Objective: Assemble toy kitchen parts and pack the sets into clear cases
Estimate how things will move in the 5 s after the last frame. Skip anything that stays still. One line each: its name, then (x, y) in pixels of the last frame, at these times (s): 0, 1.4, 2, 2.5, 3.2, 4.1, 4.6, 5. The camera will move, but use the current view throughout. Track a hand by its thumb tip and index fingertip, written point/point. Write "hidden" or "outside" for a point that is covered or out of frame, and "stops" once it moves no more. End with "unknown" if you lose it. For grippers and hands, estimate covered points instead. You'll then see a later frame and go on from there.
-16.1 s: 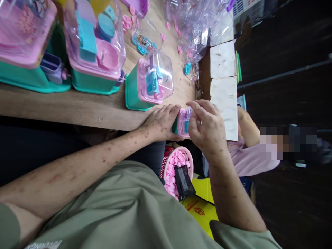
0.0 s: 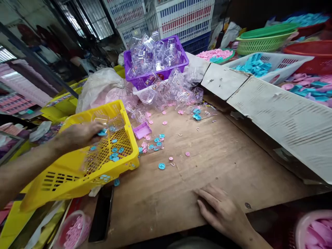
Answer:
handful of blue plastic discs: (102, 131) (152, 188) (157, 187) stops
blue plastic disc: hidden hidden (183, 174) (184, 176) (183, 175) (183, 176) (182, 171) (168, 178)
blue plastic disc: hidden hidden hidden hidden (147, 187) (139, 178) stops
left hand: (101, 134)/(101, 132) (146, 181)/(149, 179) (147, 183)/(150, 177) (150, 180)/(151, 177) (149, 187)/(151, 181) (156, 189)/(158, 185) (148, 186)/(153, 181) (150, 193)/(150, 191)
right hand: (203, 200)/(195, 192) (168, 188)/(163, 188) (175, 181)/(171, 182) (176, 184)/(177, 178) (177, 189)/(176, 178) (176, 194)/(175, 193) (178, 194)/(172, 186) (164, 195)/(162, 192)

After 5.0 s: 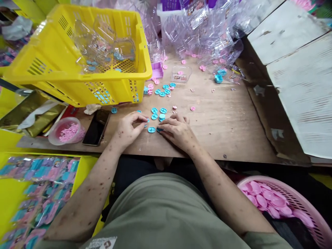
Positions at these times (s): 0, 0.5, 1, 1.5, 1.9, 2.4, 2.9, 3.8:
blue plastic disc: (159, 129) (163, 138) (162, 139) (161, 140) (163, 138) (164, 142) stops
blue plastic disc: (151, 129) (153, 129) (153, 129) (153, 131) (152, 131) (156, 139) stops
left hand: (148, 123)/(148, 122) (152, 130)/(152, 131) (153, 129)/(152, 131) (148, 138)/(155, 134) (149, 137)/(152, 135) (144, 137)/(147, 132) (85, 112)/(94, 109) (84, 78)/(88, 82)
right hand: (159, 131)/(157, 129) (163, 139)/(163, 137) (163, 139)/(163, 137) (163, 140)/(163, 137) (164, 140)/(163, 134) (164, 119)/(160, 114) (162, 118)/(160, 117) unknown

